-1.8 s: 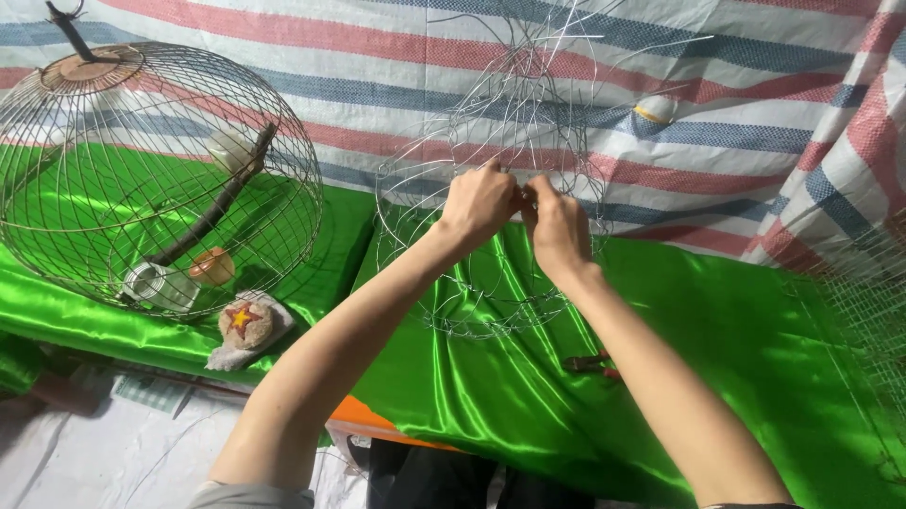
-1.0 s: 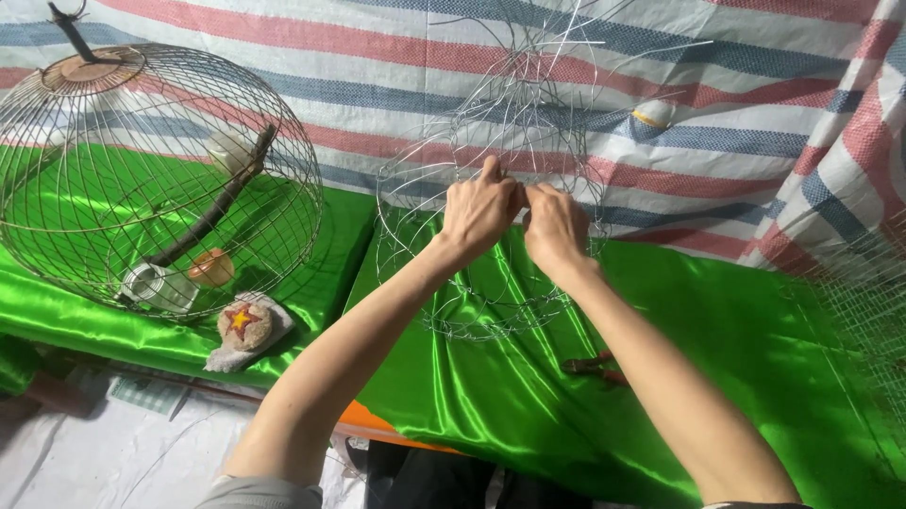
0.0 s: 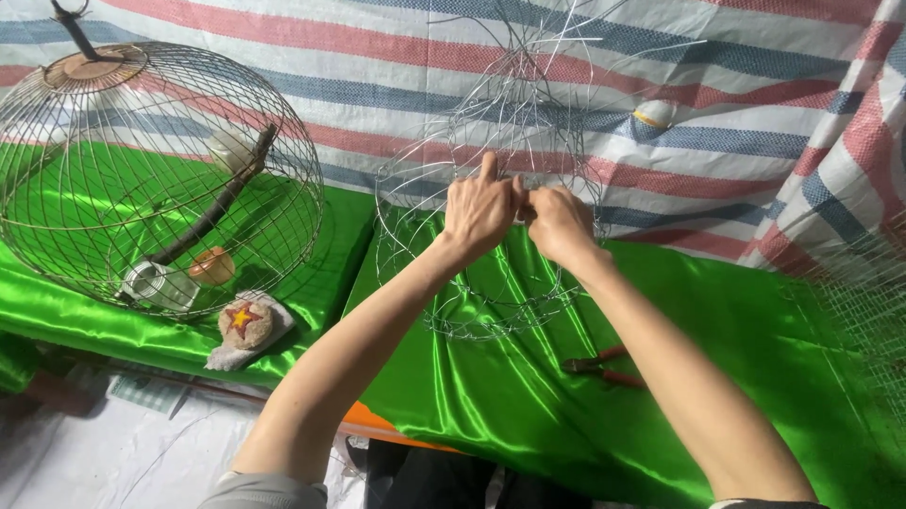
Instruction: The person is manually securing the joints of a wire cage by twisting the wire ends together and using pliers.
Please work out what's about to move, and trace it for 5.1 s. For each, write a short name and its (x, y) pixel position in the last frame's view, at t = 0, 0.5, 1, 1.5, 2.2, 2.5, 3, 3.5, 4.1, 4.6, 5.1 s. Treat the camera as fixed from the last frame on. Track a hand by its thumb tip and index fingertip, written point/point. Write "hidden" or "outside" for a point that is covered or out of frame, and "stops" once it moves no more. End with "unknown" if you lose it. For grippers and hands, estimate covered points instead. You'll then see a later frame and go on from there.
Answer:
left hand: (516, 180)/(506, 214) (521, 180)/(501, 211) (522, 176)/(504, 208) (523, 198)/(509, 203) (526, 181)/(505, 212) (525, 178)/(503, 209) (524, 189)/(508, 211) (502, 208)/(523, 199) (507, 201)/(512, 191) (503, 197)/(499, 204) (496, 201)/(506, 201)
right hand: (539, 227)/(527, 212) (540, 224)/(528, 221) (520, 266)/(525, 236) (523, 252)/(527, 230) (505, 263)/(522, 235) (499, 255)/(511, 234) (519, 251)/(513, 239) (505, 259)/(509, 244) (513, 236)/(507, 215) (514, 195)/(515, 197) (513, 175)/(526, 198)

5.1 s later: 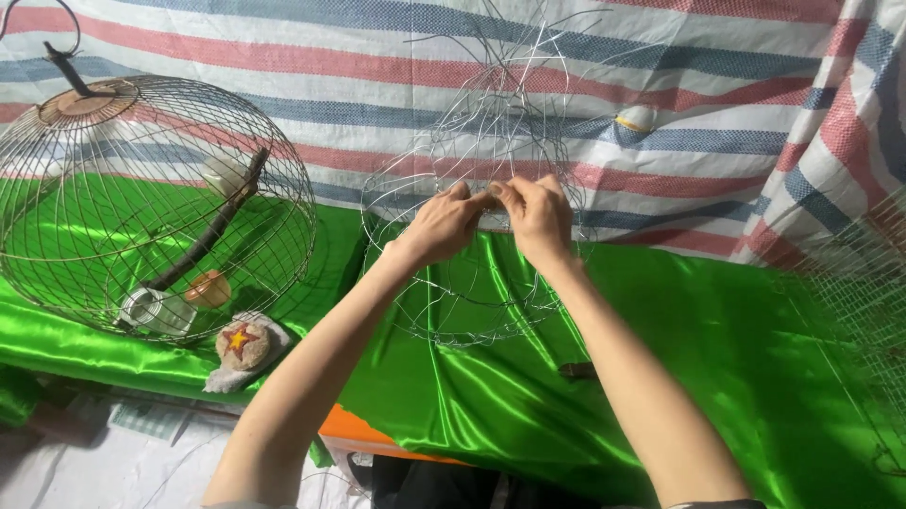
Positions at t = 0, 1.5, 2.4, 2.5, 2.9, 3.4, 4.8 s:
left hand: (482, 212)/(492, 211) (485, 207)/(487, 210) (498, 202)/(495, 209) (494, 204)/(494, 207) (489, 211)/(492, 209) stops
right hand: (496, 186)/(511, 208) (500, 172)/(506, 202) (480, 225)/(491, 213) (481, 223)/(494, 209) (478, 228)/(502, 210) (498, 240)/(503, 218) (508, 219)/(502, 232)

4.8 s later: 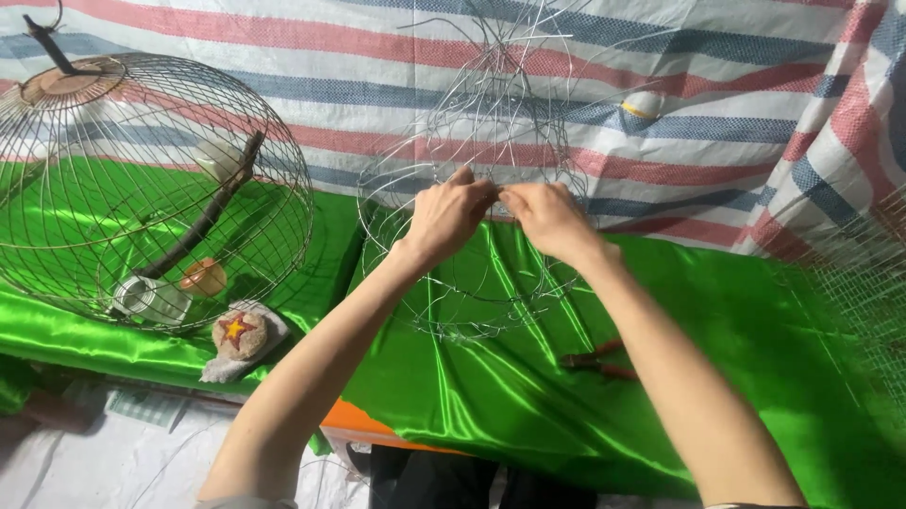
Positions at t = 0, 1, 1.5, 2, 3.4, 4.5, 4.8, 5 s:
unfinished silver wire cage: (478, 198) (475, 203) (475, 200) (479, 198) (482, 195) (528, 209) (563, 184) (579, 184)
green satin cloth: (609, 363) (609, 363) (609, 363) (609, 363) (609, 363) (613, 350) (615, 351) (609, 345)
left hand: (490, 199)/(493, 199) (488, 206)/(488, 204) (466, 219)/(494, 202) (455, 231)/(488, 199) (361, 213)/(369, 202) (381, 330)/(357, 300) (388, 291)/(374, 265) (424, 248)/(418, 226)
right hand: (512, 209)/(505, 222) (501, 180)/(497, 199) (528, 189)/(516, 184) (524, 212)/(522, 198) (525, 86)/(543, 72) (639, 96)/(632, 97) (715, 33)/(718, 28) (745, 20)/(744, 25)

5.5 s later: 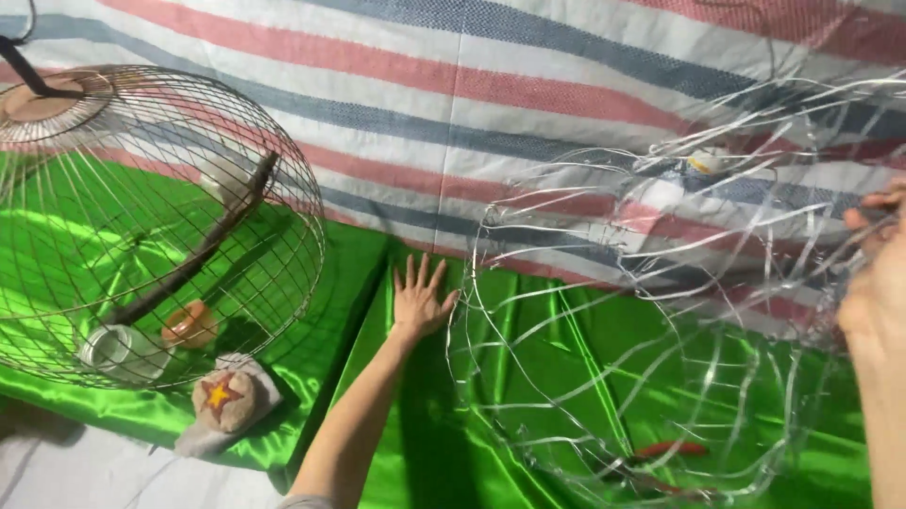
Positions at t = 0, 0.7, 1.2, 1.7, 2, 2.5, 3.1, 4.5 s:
unfinished silver wire cage: (658, 304) (592, 317) (567, 314) (570, 291) (558, 306) (554, 342) (540, 322) (519, 292)
green satin cloth: (644, 424) (646, 442) (648, 427) (636, 437) (638, 447) (652, 470) stops
left hand: (459, 291)/(444, 259) (417, 317)/(398, 287) (395, 280)/(391, 268) (351, 458)/(331, 412) (347, 486)/(328, 423) (370, 339)/(351, 292) (398, 308)/(399, 296) (375, 317)/(375, 298)
right hand: outside/(891, 188) (755, 210)/(747, 208) (721, 202)/(722, 200) (782, 183)/(773, 182) (754, 208)/(750, 203) (676, 252)/(724, 214) (630, 302)/(668, 234) (697, 328)/(663, 326)

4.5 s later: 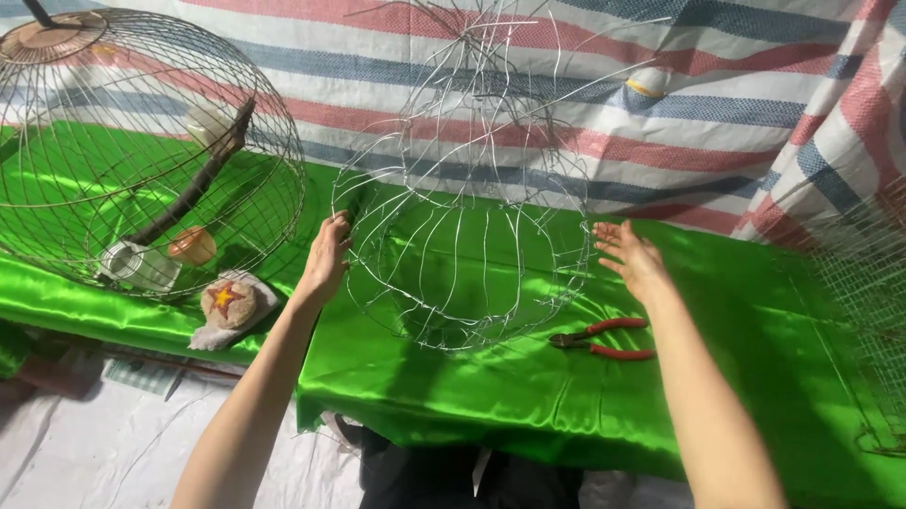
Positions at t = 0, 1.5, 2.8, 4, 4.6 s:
right hand: (627, 216)/(602, 222) (582, 256)/(585, 240) (594, 251)/(610, 233) (588, 242)/(587, 271) (631, 205)/(614, 197)

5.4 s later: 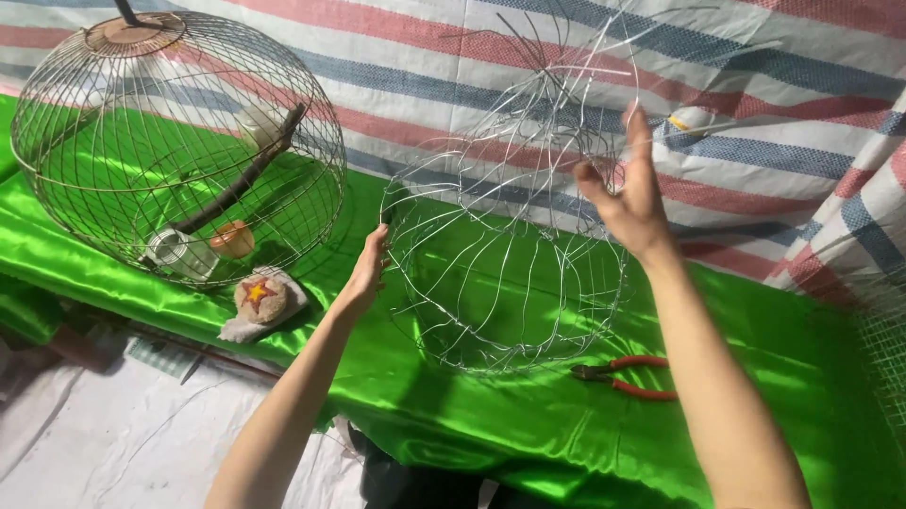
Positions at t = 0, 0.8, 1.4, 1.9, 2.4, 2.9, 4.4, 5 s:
green satin cloth: (614, 373) (614, 373) (614, 373) (614, 373) (614, 373) (614, 373) (596, 374) (602, 375)
left hand: (385, 227)/(382, 227) (386, 218)/(372, 215) (353, 259)/(368, 262) (374, 274)/(379, 278) (394, 276)/(387, 276) (392, 280)/(386, 276) (370, 328)/(361, 296) (365, 342)/(352, 308)
right hand: (577, 171)/(633, 103) (578, 179)/(633, 133) (683, 246)/(647, 247) (642, 288)/(608, 293) (621, 293)/(600, 292) (610, 300)/(604, 289) (596, 296)/(587, 291) (590, 299)/(584, 293)

